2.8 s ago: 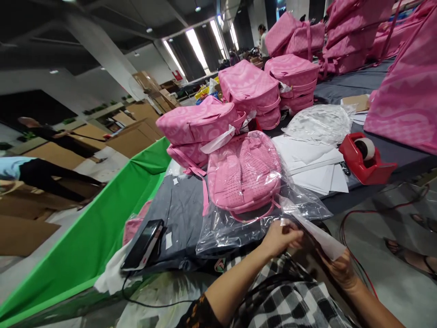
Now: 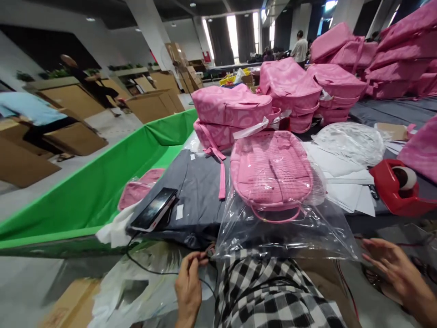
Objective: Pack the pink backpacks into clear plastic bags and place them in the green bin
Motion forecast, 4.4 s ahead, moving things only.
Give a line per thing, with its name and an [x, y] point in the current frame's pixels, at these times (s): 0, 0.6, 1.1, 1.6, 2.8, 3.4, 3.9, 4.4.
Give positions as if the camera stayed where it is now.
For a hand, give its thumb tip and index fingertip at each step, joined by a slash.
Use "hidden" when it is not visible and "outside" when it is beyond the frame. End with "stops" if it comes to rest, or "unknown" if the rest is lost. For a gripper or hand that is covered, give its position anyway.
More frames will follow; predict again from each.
clear plastic bag: [280, 208] [285, 202] [283, 205] [278, 196] [282, 186] [277, 183] [277, 185] [282, 184]
left hand: [200, 250]/[202, 250] [230, 229]/[225, 229] [209, 234]/[210, 224] [205, 222]/[215, 226] [276, 196]/[274, 201] stops

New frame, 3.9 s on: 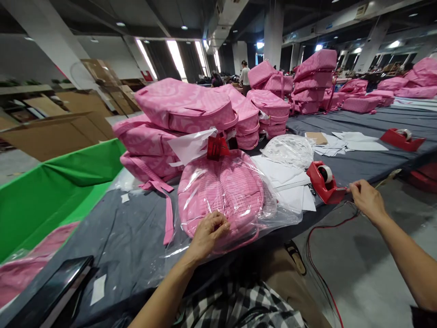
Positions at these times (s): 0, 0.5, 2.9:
left hand: [229, 223]/[225, 233] [229, 221]/[227, 230] [197, 231]/[201, 232]
right hand: [344, 186]/[349, 189] [300, 198]/[311, 207] unknown

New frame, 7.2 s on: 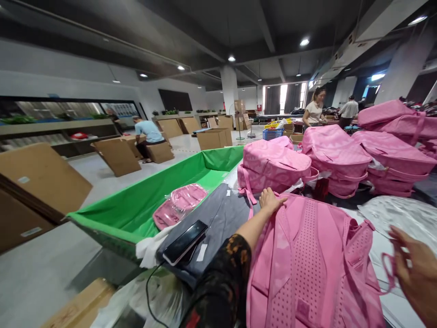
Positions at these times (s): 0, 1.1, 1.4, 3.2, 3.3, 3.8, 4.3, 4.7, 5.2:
pink backpack: [311, 264] [288, 264] [287, 262] [298, 267] [293, 267] [290, 253] [301, 291] [295, 287] [299, 276]
left hand: [285, 200]/[275, 194] [263, 198]/[261, 198] [273, 202]/[270, 197] [324, 244]/[326, 243] [317, 276]/[323, 282] [280, 207]/[267, 193] [273, 229]/[278, 229] [277, 210]/[276, 212] [299, 236]/[290, 215]

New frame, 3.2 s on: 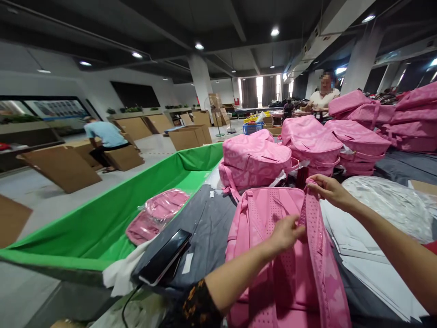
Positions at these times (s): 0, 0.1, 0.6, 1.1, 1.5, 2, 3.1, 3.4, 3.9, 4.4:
pink backpack: [287, 255] [283, 256] [279, 242] [292, 276] [286, 271] [289, 261] [282, 247] [284, 248] [287, 259] [277, 244]
left hand: [308, 229]/[310, 227] [304, 260]/[310, 264] [265, 200]/[251, 188] [261, 222]/[266, 221] [263, 203]/[262, 204] [286, 224]/[276, 206] [299, 288]/[289, 282] [285, 257]/[282, 247] [282, 255]/[281, 239] [281, 235]/[275, 217]
right hand: [308, 183]/[307, 184] [297, 181]/[299, 183] [281, 199]/[281, 190] [295, 229]/[291, 221] [278, 208]/[283, 204] [289, 200]/[286, 196] [273, 231]/[269, 222] [278, 238]/[273, 234] [279, 290]/[275, 296] unknown

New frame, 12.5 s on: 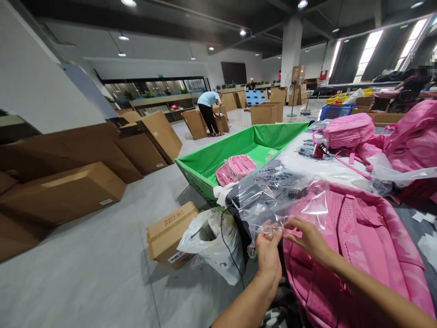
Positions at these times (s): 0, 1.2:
clear plastic bag with black print: [280, 199] [272, 209]
left hand: [283, 228]/[269, 224] [236, 240]/[244, 230]
right hand: [283, 233]/[284, 231] [330, 207]/[323, 207]

